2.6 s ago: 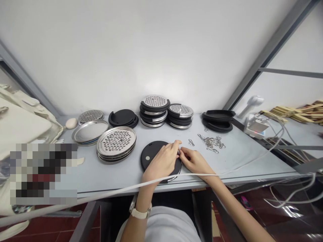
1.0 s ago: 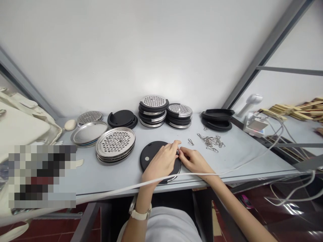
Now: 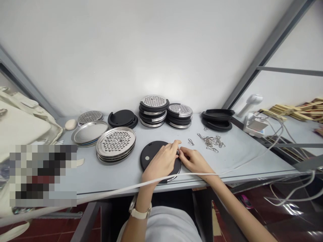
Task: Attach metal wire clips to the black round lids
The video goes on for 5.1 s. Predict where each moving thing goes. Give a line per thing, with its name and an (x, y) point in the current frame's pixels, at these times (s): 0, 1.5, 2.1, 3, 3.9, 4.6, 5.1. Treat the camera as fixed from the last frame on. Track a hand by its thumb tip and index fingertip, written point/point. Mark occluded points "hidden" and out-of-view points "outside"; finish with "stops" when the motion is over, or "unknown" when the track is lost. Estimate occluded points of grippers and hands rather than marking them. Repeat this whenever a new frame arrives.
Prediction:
left hand: (175, 154)/(183, 145) (176, 154)/(183, 153) (176, 154)/(184, 149) stops

